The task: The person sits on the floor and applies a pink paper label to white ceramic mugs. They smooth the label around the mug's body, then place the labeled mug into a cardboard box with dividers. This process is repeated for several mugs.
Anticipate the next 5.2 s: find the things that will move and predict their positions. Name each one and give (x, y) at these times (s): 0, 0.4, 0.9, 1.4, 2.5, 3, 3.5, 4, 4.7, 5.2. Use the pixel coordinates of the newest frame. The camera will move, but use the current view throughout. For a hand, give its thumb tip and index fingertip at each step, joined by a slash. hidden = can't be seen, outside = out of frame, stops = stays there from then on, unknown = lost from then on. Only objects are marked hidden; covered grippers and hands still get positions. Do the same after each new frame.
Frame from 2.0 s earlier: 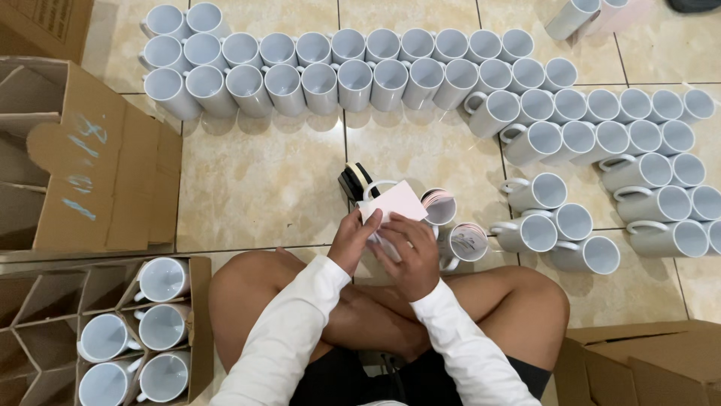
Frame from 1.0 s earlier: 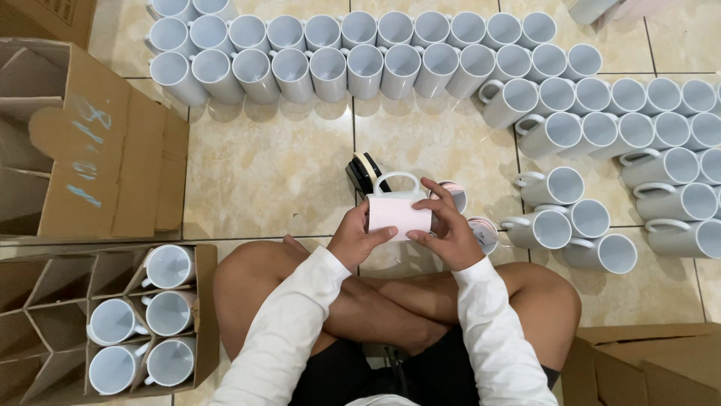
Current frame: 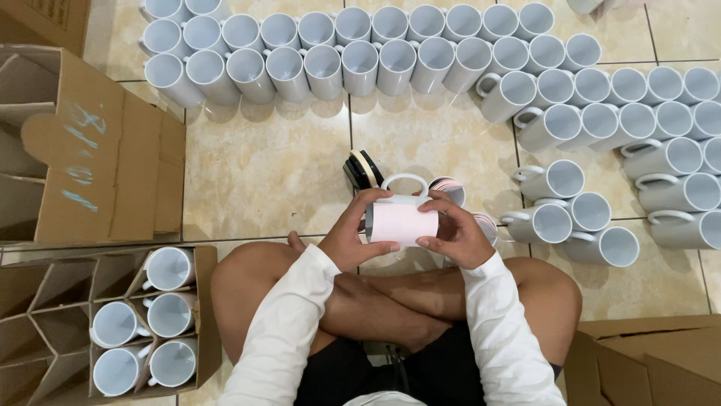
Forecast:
white ceramic mug: (401, 219) (402, 220) (404, 221) (404, 224) (326, 169) (331, 171) (351, 189) (369, 204) (372, 207) (343, 179)
pink paper label: (404, 224) (404, 224) (406, 227) (408, 228) (328, 171) (333, 173) (359, 192) (377, 213) (379, 211) (345, 181)
left hand: (399, 248)/(389, 197) (399, 250)/(394, 205) (402, 252)/(396, 207) (402, 255)/(397, 207) (334, 198)/(305, 162) (339, 199)/(310, 161) (356, 216)/(344, 177) (373, 230)/(373, 197) (372, 233)/(372, 198) (351, 205)/(325, 169)
right hand: (419, 243)/(421, 211) (421, 244)/(423, 212) (424, 245)/(426, 214) (424, 247)/(426, 215) (385, 196)/(387, 198) (396, 213)/(407, 206) (405, 200)/(406, 191) (386, 199)/(387, 195) (374, 225)/(387, 179) (381, 202)/(385, 199)

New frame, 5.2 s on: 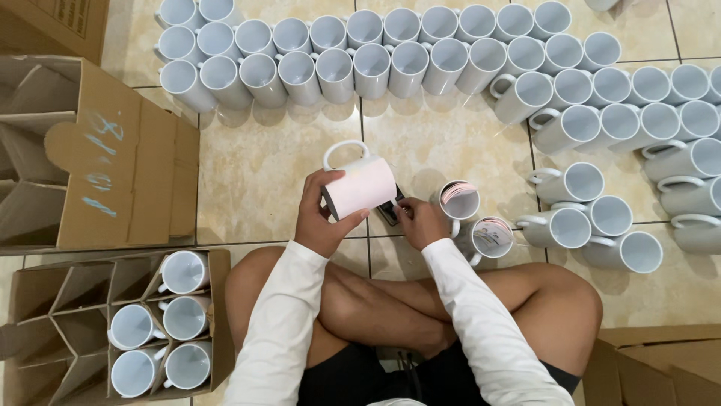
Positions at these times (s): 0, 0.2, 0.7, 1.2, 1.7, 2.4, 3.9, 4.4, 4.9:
white ceramic mug: (359, 187) (360, 188) (359, 189) (351, 182) (365, 185) (372, 191) (383, 202) (371, 206) (361, 200)
pink paper label: (362, 189) (362, 190) (363, 190) (352, 183) (368, 185) (374, 189) (377, 182) hidden hidden
left hand: (368, 214)/(341, 177) (368, 215)/(343, 178) (368, 215)/(341, 177) (355, 207)/(326, 170) (375, 214)/(344, 173) (380, 217)/(354, 177) (377, 224)/(370, 214) (369, 206)/(370, 209) (356, 197)/(356, 198)
right hand: (396, 208)/(399, 205) (397, 208)/(401, 207) (407, 215)/(408, 209) (410, 232)/(419, 224) (390, 212)/(417, 216) (398, 203)/(409, 191) (403, 219)/(407, 203) (493, 220)/(501, 209) (513, 226)/(519, 224)

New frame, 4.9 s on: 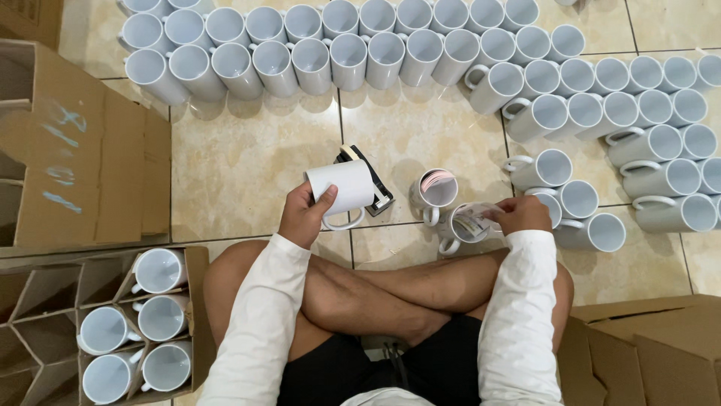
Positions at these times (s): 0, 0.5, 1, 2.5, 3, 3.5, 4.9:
white ceramic mug: (340, 187) (345, 195) (357, 197) (368, 204) (368, 207) (361, 200) (329, 181)
pink paper label: (478, 214) (359, 187) (360, 196) (372, 201) (374, 206) (363, 198) (330, 177)
left hand: (335, 184)/(335, 186) (347, 188)/(351, 193) (350, 196)/(353, 194) (366, 230)/(350, 173) (370, 237)/(357, 187) (361, 228)/(344, 179) (334, 204)/(301, 166)
right hand: (488, 212)/(494, 210) (363, 203)/(364, 202) (377, 210)/(381, 178) (389, 225)/(394, 183) (390, 227)/(393, 187) (407, 218)/(399, 164) (392, 214)/(402, 205)

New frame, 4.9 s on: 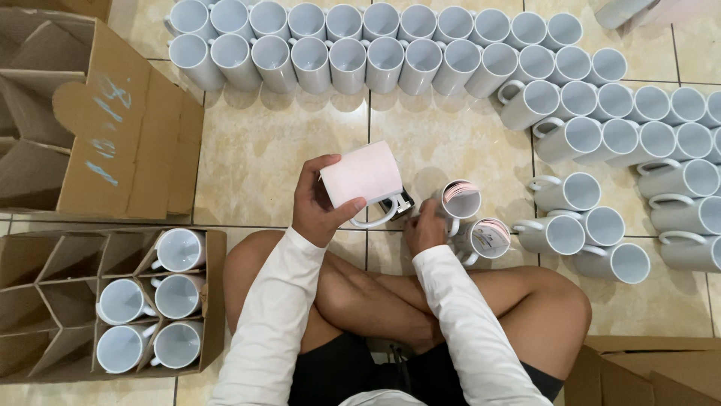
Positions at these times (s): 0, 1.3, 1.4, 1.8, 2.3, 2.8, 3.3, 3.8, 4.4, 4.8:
white ceramic mug: (360, 180) (397, 215) (398, 214) (370, 183) (361, 176) (353, 171) (353, 172) (355, 172) (380, 184) (382, 187)
pink paper label: (362, 176) (403, 226) (404, 226) (376, 180) (364, 172) (353, 165) (353, 166) (356, 167) (383, 180) (387, 183)
left hand: (363, 203)/(334, 162) (396, 241)/(407, 215) (399, 240)/(407, 213) (379, 204)/(358, 168) (370, 195)/(343, 160) (354, 186)/(327, 153) (352, 185)/(326, 154) (358, 188)/(329, 155) (388, 211)/(362, 170) (390, 212)/(368, 172)
right hand: (413, 219)/(424, 211) (413, 200)/(423, 183) (415, 202)/(428, 182) (417, 203)/(421, 191) (404, 201)/(402, 201) (412, 216)/(427, 204) (410, 213)/(420, 208) (414, 210)/(415, 203) (395, 203)/(426, 194) (395, 204)/(428, 197)

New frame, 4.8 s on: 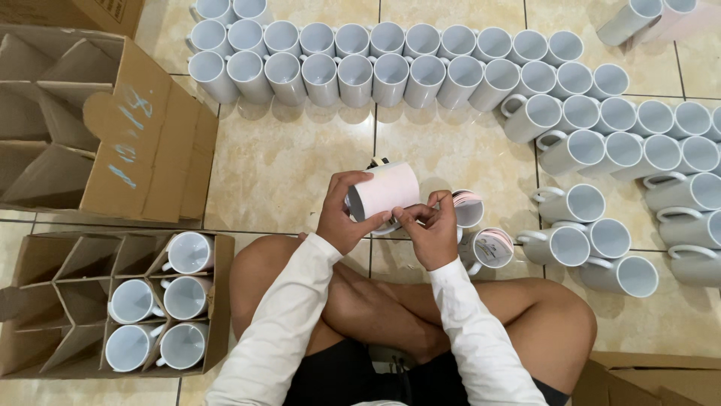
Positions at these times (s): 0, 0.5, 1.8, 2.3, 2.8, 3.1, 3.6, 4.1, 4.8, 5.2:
white ceramic mug: (383, 193) (383, 195) (382, 196) (383, 198) (385, 198) (380, 196) (389, 220) (399, 219) (255, 261) (148, 290)
pink paper label: (388, 189) (387, 192) (385, 193) (386, 195) (388, 194) (380, 192) (405, 218) hidden hidden hidden
left hand: (390, 217)/(370, 179) (389, 216)/(370, 179) (383, 215)/(363, 176) (380, 219)/(361, 179) (383, 221)/(365, 179) (375, 212)/(355, 168) (395, 249)/(385, 196) (400, 246)/(391, 192) (255, 304)/(201, 252) (135, 340)/(92, 316)
right hand: (395, 211)/(428, 204) (396, 212)/(428, 206) (401, 213)/(426, 184) (392, 224)/(425, 195) (394, 217)/(422, 193) (396, 230)/(427, 188) (395, 230)/(405, 205) (419, 222)/(418, 212) (277, 254)/(268, 234) (132, 266)/(115, 259)

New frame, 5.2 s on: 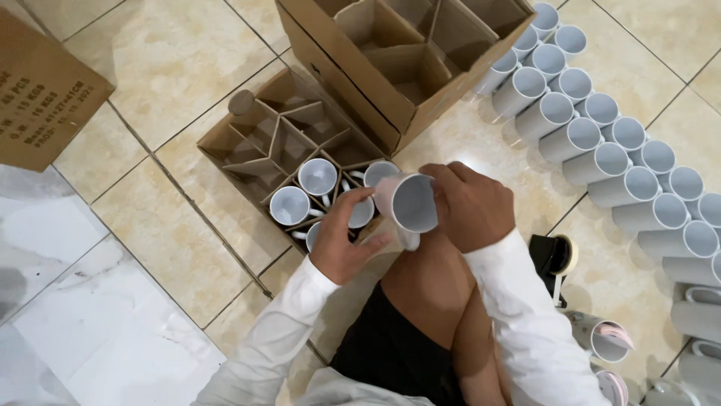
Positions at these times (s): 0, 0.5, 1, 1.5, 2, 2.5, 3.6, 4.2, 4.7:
white ceramic mug: (409, 204) (319, 138) (323, 127) (322, 121) (321, 127) (319, 136) (382, 179) stops
left hand: (392, 236)/(371, 190) (337, 177)/(326, 165) (336, 176)/(330, 155) (336, 176)/(330, 158) (335, 176)/(330, 160) (333, 177)/(325, 157) (353, 174)/(332, 141) (361, 157)/(332, 133) (378, 193)/(363, 159)
right hand: (438, 186)/(427, 170) (343, 124)/(333, 125) (348, 116)/(342, 120) (343, 110)/(340, 120) (345, 111)/(337, 122) (342, 127)/(324, 127) (594, 351)/(595, 343) (551, 320)/(551, 311) (397, 219)/(391, 199)

